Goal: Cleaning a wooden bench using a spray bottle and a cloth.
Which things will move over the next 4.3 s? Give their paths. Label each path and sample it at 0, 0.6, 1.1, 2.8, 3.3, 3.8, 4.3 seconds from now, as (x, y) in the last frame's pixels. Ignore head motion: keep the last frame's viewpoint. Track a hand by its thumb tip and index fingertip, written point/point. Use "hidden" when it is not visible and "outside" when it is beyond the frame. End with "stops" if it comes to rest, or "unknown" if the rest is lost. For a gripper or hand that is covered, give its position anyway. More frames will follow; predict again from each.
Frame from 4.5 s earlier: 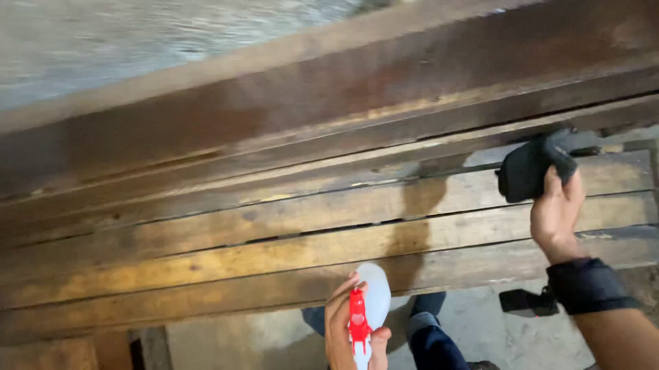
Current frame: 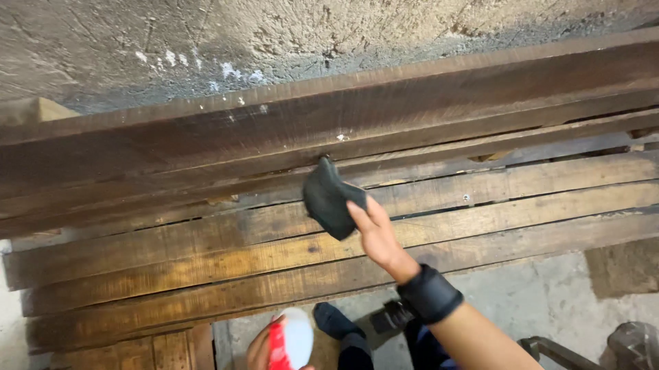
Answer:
white spray bottle with red nozzle: hidden (426, 288) (482, 281) hidden hidden hidden (334, 297)
dark green cloth: (332, 199) (449, 262) (502, 238) (217, 139) (335, 106) (490, 129) (461, 256)
right hand: (352, 208)/(343, 192) (472, 252)/(458, 246) (530, 231)/(514, 221) (237, 186)/(189, 154) (340, 142)/(309, 122) (478, 156)/(484, 133) (478, 249)/(477, 229)

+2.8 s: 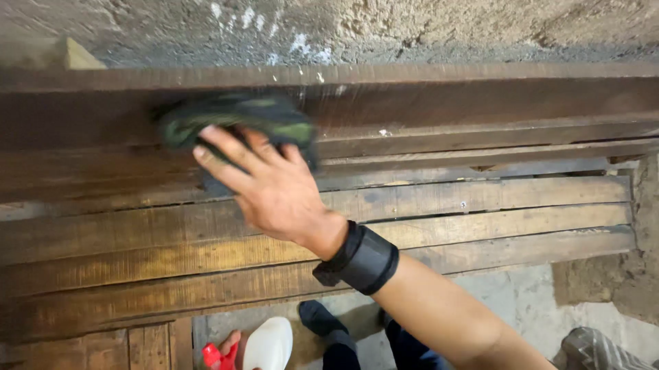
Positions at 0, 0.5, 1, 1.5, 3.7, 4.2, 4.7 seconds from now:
white spray bottle with red nozzle: hidden hidden hidden (352, 308) hidden hidden (209, 342)
dark green cloth: (239, 128) (375, 109) (506, 150) (451, 266) outside (272, 154) (499, 161)
right hand: (253, 181)/(209, 142) (373, 148)/(347, 123) (491, 173)/(500, 152) (469, 261)/(468, 241) (5, 215)/outside (271, 193)/(239, 165) (475, 181)/(475, 164)

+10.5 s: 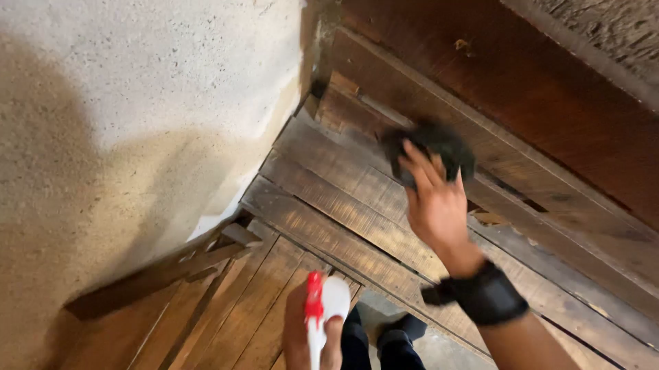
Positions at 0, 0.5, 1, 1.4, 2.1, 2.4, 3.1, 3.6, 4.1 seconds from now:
white spray bottle with red nozzle: hidden (361, 274) (385, 300) (398, 312) (336, 311) (312, 310) (270, 300) (276, 302) (304, 301)
dark green cloth: (430, 153) (451, 264) (473, 249) (497, 264) (506, 197) (468, 151) (365, 71) (356, 93) (491, 187)
right hand: (411, 189)/(405, 157) (461, 274)/(468, 266) (494, 261)/(486, 255) (528, 279)/(519, 265) (526, 218)/(537, 192) (426, 168)/(452, 134) (349, 99)/(340, 65) (343, 121)/(332, 94) (476, 216)/(464, 190)

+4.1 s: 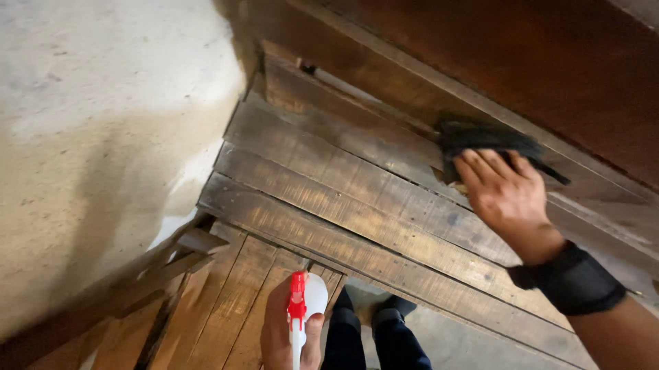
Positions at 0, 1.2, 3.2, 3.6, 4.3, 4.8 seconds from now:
white spray bottle with red nozzle: (305, 302) (489, 341) hidden hidden (504, 350) (584, 353)
dark green cloth: (488, 148) (587, 313) (456, 108) (569, 172) outside (653, 328)
left hand: (318, 311)/(299, 277) (498, 341)/(493, 323) unknown
right hand: (474, 181)/(459, 155) (613, 330)/(615, 311) (431, 141)/(427, 126) (546, 198)/(539, 186) outside outside

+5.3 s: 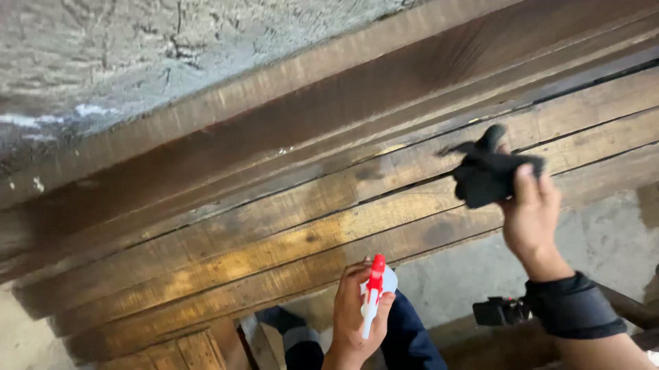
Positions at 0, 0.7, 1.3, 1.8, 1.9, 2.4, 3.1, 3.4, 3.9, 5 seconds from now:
white spray bottle with red nozzle: (378, 287) (262, 326) (249, 327) (241, 327) (256, 331) (329, 318) (388, 280) (383, 282) (336, 285) (566, 255)
dark green cloth: (492, 173) (433, 114) (183, 182) (396, 117) (431, 109) (527, 93) (500, 171) (475, 171) (399, 145) outside
left hand: (389, 289)/(371, 271) (272, 335)/(261, 306) unknown
right hand: (520, 169)/(509, 152) (404, 133)/(438, 99) (209, 179)/(181, 174) (394, 142)/(393, 130) (423, 137)/(420, 126) (525, 119)/(519, 113) (511, 182)/(517, 164) (498, 174)/(484, 166) (387, 194)/(393, 150) outside

